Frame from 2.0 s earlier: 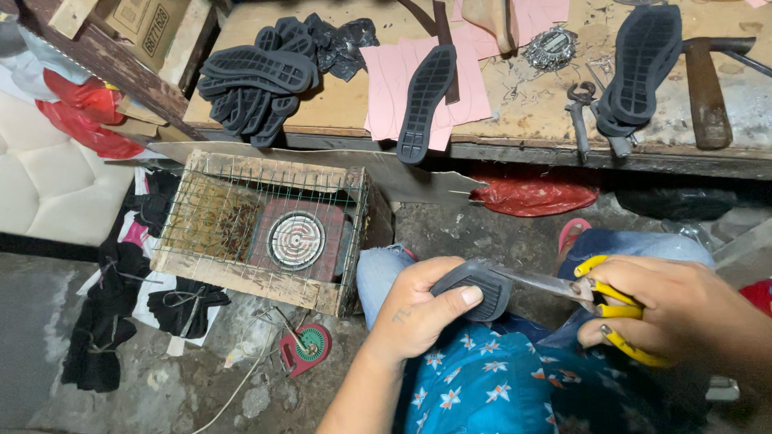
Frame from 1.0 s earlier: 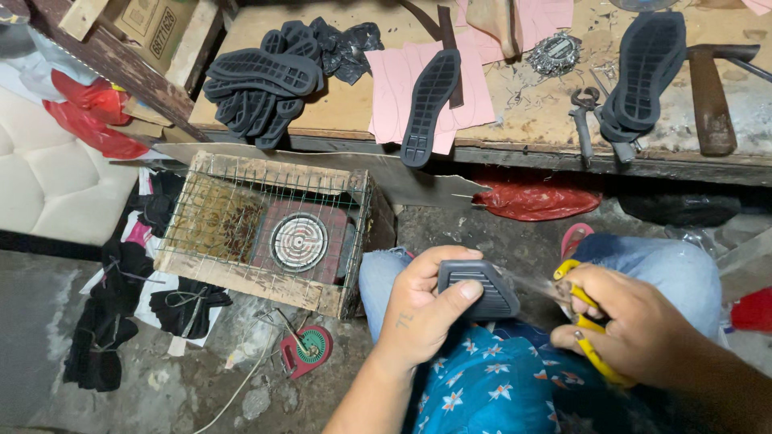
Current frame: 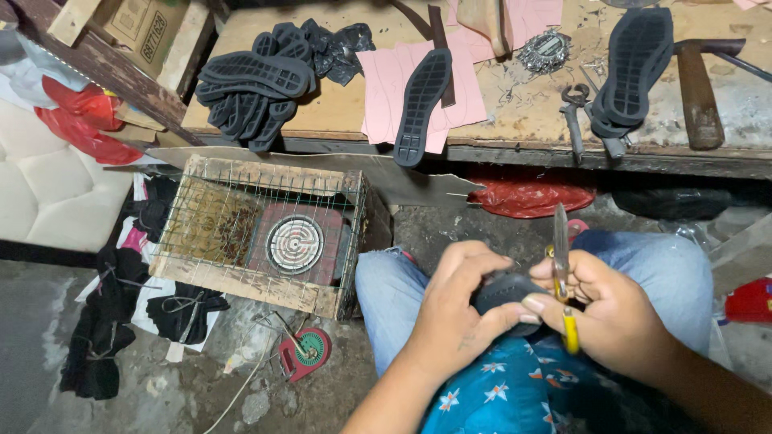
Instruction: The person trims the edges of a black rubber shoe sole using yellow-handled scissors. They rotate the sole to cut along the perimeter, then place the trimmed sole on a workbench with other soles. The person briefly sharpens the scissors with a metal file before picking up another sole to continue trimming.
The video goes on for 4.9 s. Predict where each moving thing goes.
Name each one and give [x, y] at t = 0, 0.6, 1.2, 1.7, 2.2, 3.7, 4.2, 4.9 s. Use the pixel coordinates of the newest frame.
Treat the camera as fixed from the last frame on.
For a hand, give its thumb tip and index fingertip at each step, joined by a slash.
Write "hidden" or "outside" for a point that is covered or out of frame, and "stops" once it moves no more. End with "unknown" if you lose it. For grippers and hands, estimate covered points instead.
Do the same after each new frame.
yellow-handled scissors: [562, 283] [586, 269] [559, 296] [570, 292] [576, 298] [574, 304] [587, 282] [552, 300]
black rubber shoe sole: [504, 298] [456, 260] [440, 260] [431, 258] [428, 259] [438, 264] [476, 266] [415, 244]
left hand: [517, 314]/[493, 277] [480, 291]/[499, 254] [465, 285]/[475, 250] [459, 285]/[460, 240] [455, 285]/[452, 230] [471, 296]/[474, 243] [487, 290]/[496, 255] [427, 252]/[413, 224]
right hand: [535, 309]/[536, 280] [549, 306]/[549, 271] [545, 348]/[559, 301] [557, 339]/[567, 294] [584, 361]/[580, 325] [578, 357]/[585, 317] [555, 328]/[554, 288] [547, 346]/[559, 304]

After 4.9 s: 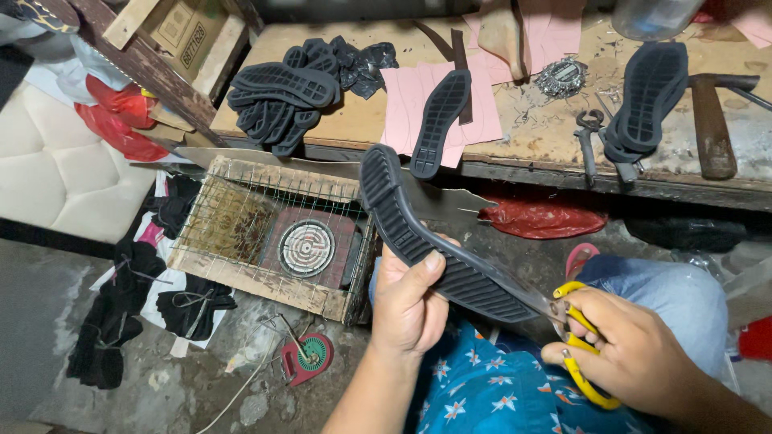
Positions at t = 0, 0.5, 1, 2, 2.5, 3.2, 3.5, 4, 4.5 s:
yellow-handled scissors: [557, 317] [565, 323] [564, 320] [573, 306] [620, 289] [637, 293] [631, 292] [689, 256] [692, 253]
black rubber shoe sole: [428, 251] [430, 253] [438, 259] [443, 288] [399, 295] [352, 194] [364, 191] [564, 84] [686, 76]
left hand: [439, 259]/[428, 233] [452, 273]/[448, 250] [464, 284]/[463, 263] [404, 247]/[407, 199] [359, 231]/[409, 213] [289, 158]/[317, 116] [301, 145]/[346, 115] [564, 92]/[538, 41] [660, 95]/[623, 67]
right hand: [550, 362]/[565, 321] [561, 371]/[570, 335] [569, 370]/[583, 329] [562, 342]/[560, 318] [609, 298]/[623, 281] [614, 285]/[637, 280] [607, 290]/[632, 277] [670, 249]/[652, 254] [673, 246]/[658, 258]

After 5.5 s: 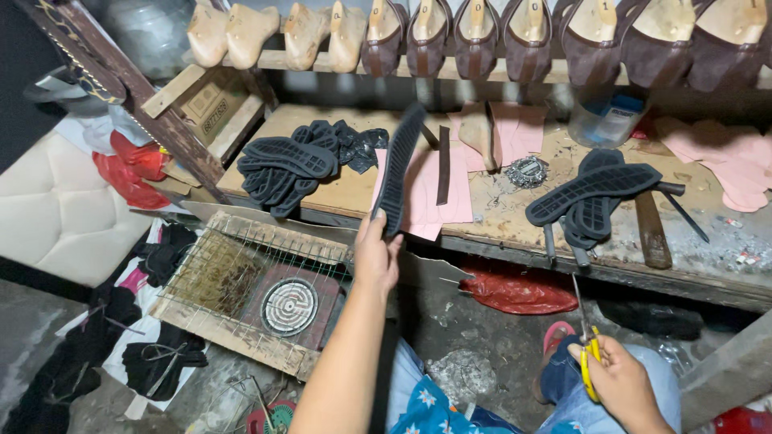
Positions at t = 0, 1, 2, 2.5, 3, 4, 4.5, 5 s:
yellow-handled scissors: [586, 338] [520, 354] [484, 366] [482, 371] [491, 360] [483, 371] [484, 371] [484, 363]
black rubber shoe sole: [396, 171] [395, 295] [418, 324] [417, 326] [411, 327] [412, 336] [420, 346] [425, 343]
left hand: [386, 208]/[391, 198] [403, 301]/[407, 282] [420, 335]/[432, 307] [421, 340]/[433, 320] [415, 333]/[423, 302] [396, 333]/[409, 304] [409, 341]/[423, 311] [404, 331]/[416, 305]
right hand: [568, 345]/[571, 336] [488, 379]/[495, 350] [470, 409]/[486, 363] [471, 420]/[485, 385] [483, 399]/[490, 354] [471, 416]/[486, 372] [471, 413]/[488, 371] [473, 411]/[486, 360]

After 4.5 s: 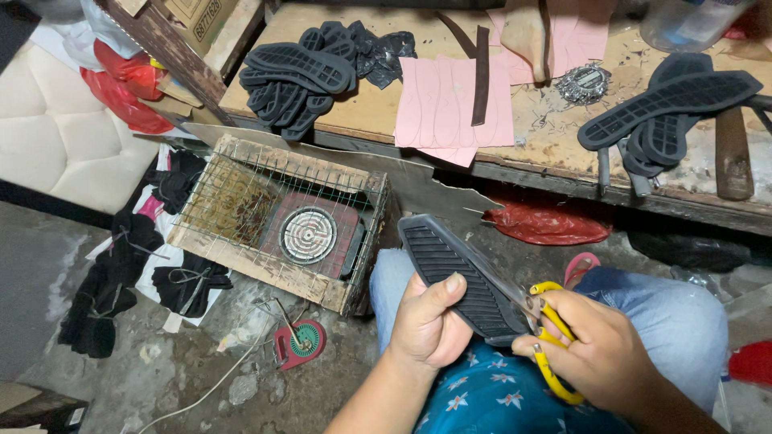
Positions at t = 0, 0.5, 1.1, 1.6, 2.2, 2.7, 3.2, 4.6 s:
yellow-handled scissors: [531, 310] [534, 303] [538, 314] [540, 307] [539, 294] [564, 301] [572, 311] [558, 307]
black rubber shoe sole: [464, 283] [470, 280] [477, 294] [485, 296] [481, 280] [487, 294] [484, 302] [436, 249]
left hand: [456, 280]/[471, 247] [450, 269]/[463, 239] [458, 276]/[470, 250] [472, 284]/[483, 261] [463, 264]/[475, 239] [483, 291]/[490, 267] [478, 298]/[490, 282] [463, 276]/[460, 233]
right hand: [515, 351]/[535, 310] [519, 350]/[536, 299] [523, 351]/[540, 306] [523, 352]/[540, 311] [526, 326]/[540, 289] [554, 345]/[566, 300] [575, 375]/[575, 317] [534, 342]/[539, 298]

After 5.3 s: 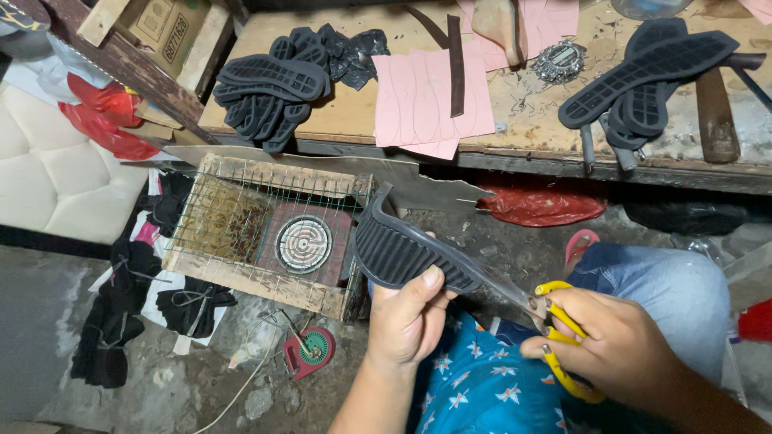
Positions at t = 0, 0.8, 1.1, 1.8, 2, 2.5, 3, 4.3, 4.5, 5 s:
yellow-handled scissors: [540, 310] [539, 310] [542, 313] [545, 300] [552, 286] [513, 282] [510, 286] [543, 228] [524, 253] [508, 272]
black rubber shoe sole: [402, 251] [420, 258] [421, 258] [415, 258] [406, 251] [398, 239] [412, 244] [465, 244] [407, 214] [377, 200]
left hand: [434, 275]/[427, 237] [455, 286]/[456, 243] [455, 292]/[454, 250] [452, 293]/[451, 254] [433, 279]/[431, 239] [404, 252]/[402, 210] [414, 251]/[426, 217] [420, 219]/[451, 205] [405, 205]/[398, 176] [389, 209]/[373, 164]
right hand: [534, 369]/[552, 340] [532, 365]/[550, 333] [552, 362]/[565, 340] [541, 348]/[549, 304] [534, 333]/[549, 270] [495, 330]/[522, 287] [495, 330]/[514, 287] [501, 266]/[513, 238] [489, 289]/[500, 259] [499, 315]/[508, 264]

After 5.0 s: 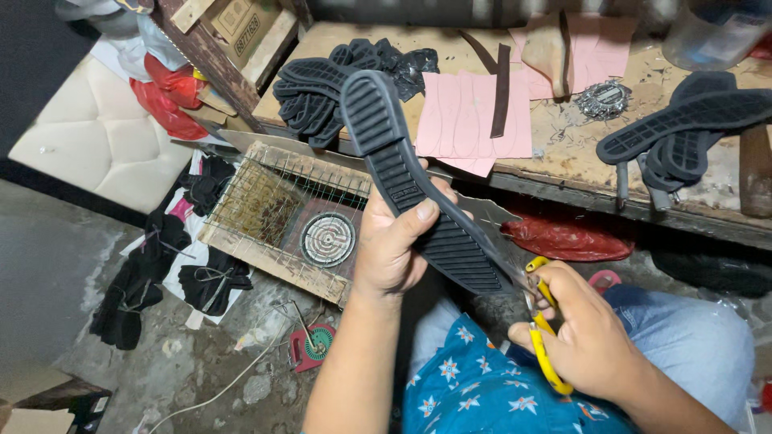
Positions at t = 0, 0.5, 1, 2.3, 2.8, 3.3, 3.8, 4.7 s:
yellow-handled scissors: [530, 289] [530, 301] [528, 301] [527, 308] [525, 306] [525, 309] [525, 304] [530, 296]
black rubber shoe sole: [420, 199] [418, 204] [426, 214] [437, 232] [443, 241] [440, 237] [450, 253] [459, 260]
left hand: [431, 208]/[421, 166] [429, 215]/[422, 171] [435, 229]/[442, 202] [440, 235]/[450, 218] [445, 241]/[454, 224] [442, 240]/[451, 224] [450, 248]/[461, 234] [451, 253]/[458, 226]
right hand: [515, 330]/[531, 282] [514, 338]/[537, 302] [516, 341]/[528, 297] [515, 341]/[533, 312] [523, 341]/[529, 300] [514, 345]/[535, 317] [521, 340]/[527, 298] [529, 329]/[530, 291]

